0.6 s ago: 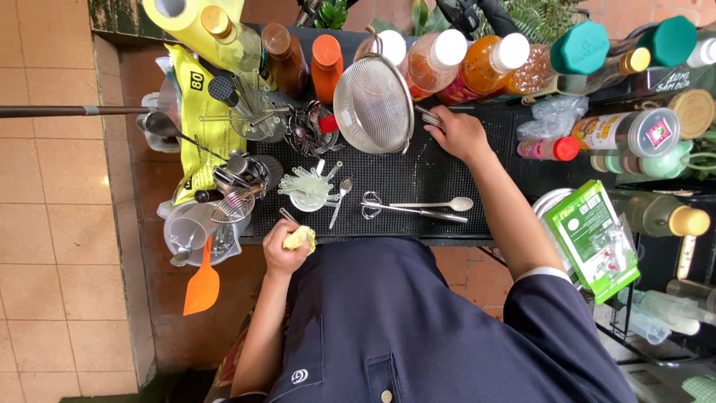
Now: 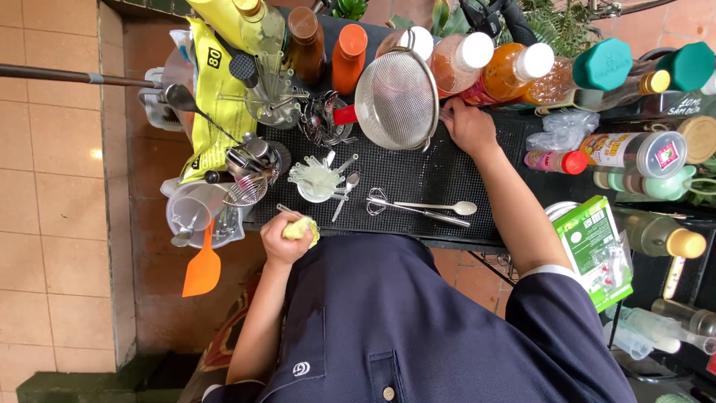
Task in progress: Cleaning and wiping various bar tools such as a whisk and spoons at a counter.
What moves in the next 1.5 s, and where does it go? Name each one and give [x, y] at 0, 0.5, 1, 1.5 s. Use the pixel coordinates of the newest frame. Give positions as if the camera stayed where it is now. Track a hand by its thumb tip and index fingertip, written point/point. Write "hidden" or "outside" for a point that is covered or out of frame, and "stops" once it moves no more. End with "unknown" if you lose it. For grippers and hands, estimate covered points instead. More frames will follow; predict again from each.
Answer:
yellow cloth: [301, 229] [296, 225] [309, 213] [303, 234]
bunch of metal straws: [446, 118] [447, 115] [450, 133] [450, 203]
left hand: [309, 224]/[298, 220] [307, 216]/[298, 206] [308, 207]/[306, 196] [309, 222]/[300, 209]
right hand: [443, 115]/[449, 107] [441, 116]/[450, 112] [448, 139]/[453, 133] [457, 188]/[444, 184]

